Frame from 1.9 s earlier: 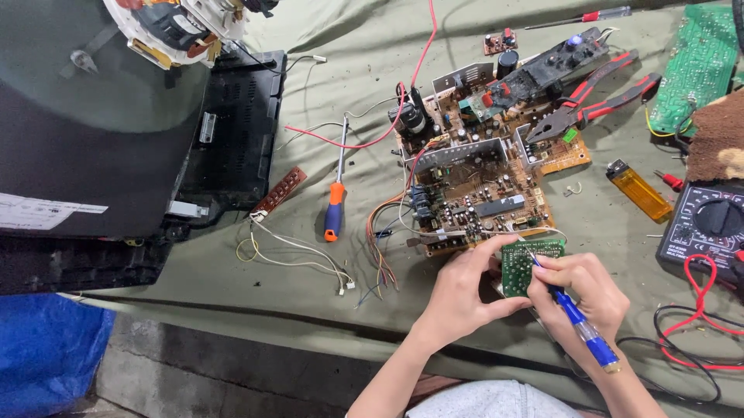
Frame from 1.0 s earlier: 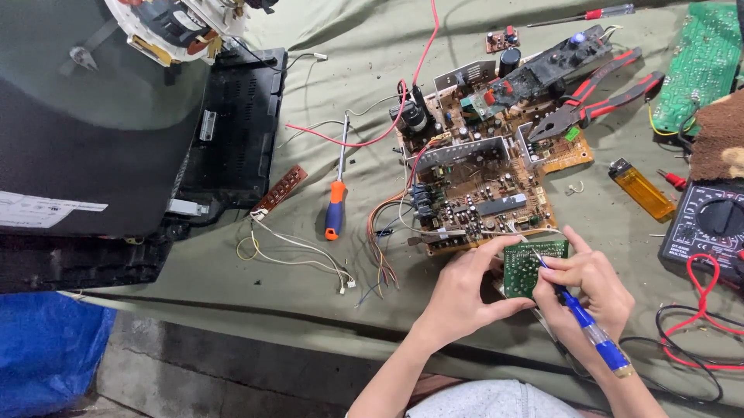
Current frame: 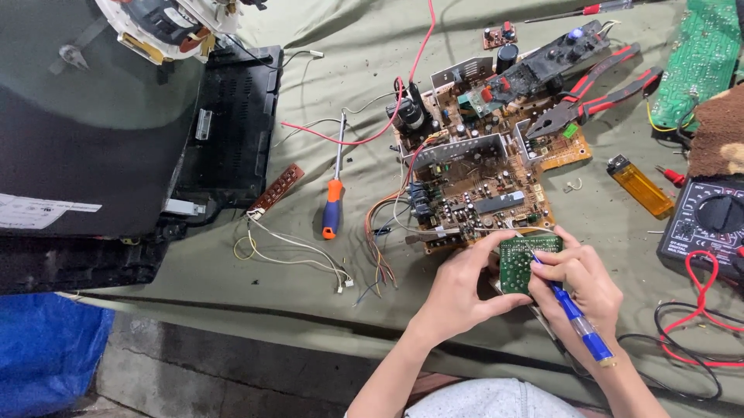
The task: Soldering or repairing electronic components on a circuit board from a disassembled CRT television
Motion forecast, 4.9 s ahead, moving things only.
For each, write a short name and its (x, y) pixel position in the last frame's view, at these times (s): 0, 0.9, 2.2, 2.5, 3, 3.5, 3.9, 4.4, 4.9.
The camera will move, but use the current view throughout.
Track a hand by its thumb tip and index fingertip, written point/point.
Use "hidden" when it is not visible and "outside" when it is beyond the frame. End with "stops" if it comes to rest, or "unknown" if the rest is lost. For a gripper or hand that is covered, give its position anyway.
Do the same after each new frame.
blue-handled tester screwdriver: (575, 313) (594, 315) (601, 318) (603, 317) (604, 320) (605, 319) (606, 318) (606, 321) (589, 326)
right hand: (534, 267)/(536, 273) (544, 263)/(549, 271) (551, 264)/(557, 275) stops

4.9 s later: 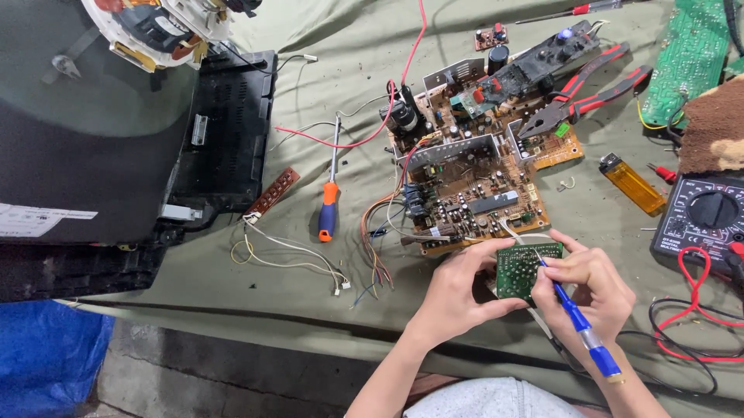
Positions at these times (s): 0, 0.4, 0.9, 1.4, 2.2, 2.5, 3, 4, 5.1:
small green circuit board: (528, 272) (524, 272) (518, 271) stops
blue-handled tester screwdriver: (581, 324) (583, 321) (569, 324) (544, 325) (537, 326) (540, 325) (543, 324) (548, 323) (550, 324)
left hand: (525, 306)/(509, 244) (523, 305)/(506, 244) (518, 305)/(495, 247) (511, 309)/(486, 251) (509, 309)/(483, 253) (512, 309)/(484, 253) (513, 309)/(485, 254) (517, 307)/(488, 253) (518, 306)/(489, 252)
right hand: (545, 265)/(551, 277) (538, 269)/(542, 279) (528, 273)/(535, 283) (511, 279)/(514, 289) (506, 279)/(508, 289) (509, 277)/(513, 289) (510, 277)/(515, 289) (519, 271)/(520, 289) (519, 273)/(519, 289)

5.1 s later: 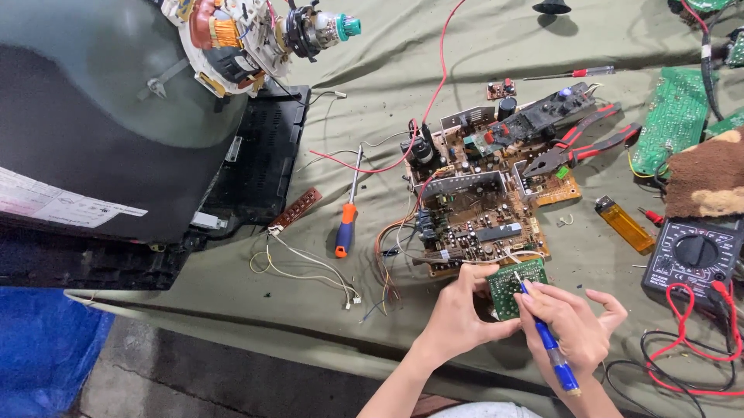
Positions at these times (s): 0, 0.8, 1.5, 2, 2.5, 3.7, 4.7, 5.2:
right hand: (522, 291)/(521, 305) (518, 289)/(520, 304) (522, 289)/(524, 303) (522, 288)/(526, 304) (525, 288)/(530, 301) (523, 287)/(527, 295) (526, 287)/(528, 294) (530, 288)/(535, 296)

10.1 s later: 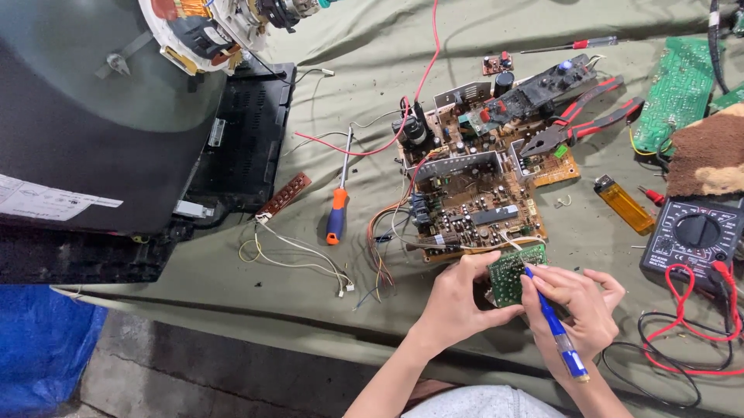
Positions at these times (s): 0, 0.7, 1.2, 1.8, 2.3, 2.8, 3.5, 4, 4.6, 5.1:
blue-handled tester screwdriver: (555, 323) (555, 326) (554, 326) (579, 320) (580, 315) (582, 319) stops
left hand: (518, 311)/(494, 256) (517, 310)/(494, 257) (516, 310)/(494, 256) (514, 302)/(501, 232) (532, 319)/(500, 231) stops
right hand: (529, 273)/(533, 289) (530, 274)/(531, 290) (528, 274)/(531, 288) (542, 271)/(551, 284) stops

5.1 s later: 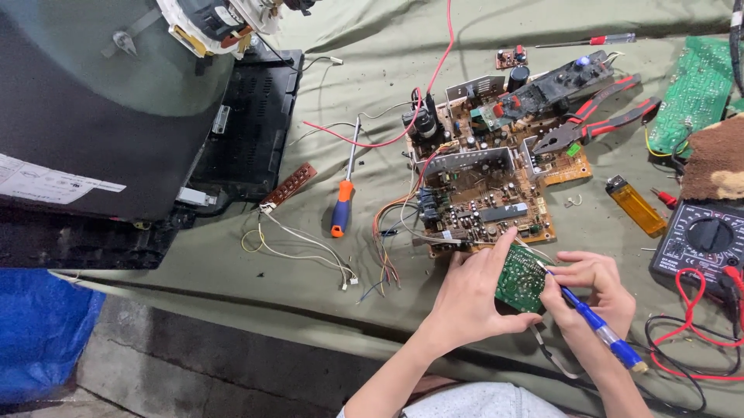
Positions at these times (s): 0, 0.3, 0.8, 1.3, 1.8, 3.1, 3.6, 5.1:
blue-handled tester screwdriver: (595, 320) (595, 319) (591, 320) (583, 328) (579, 329) (578, 330) (579, 325) (589, 323)

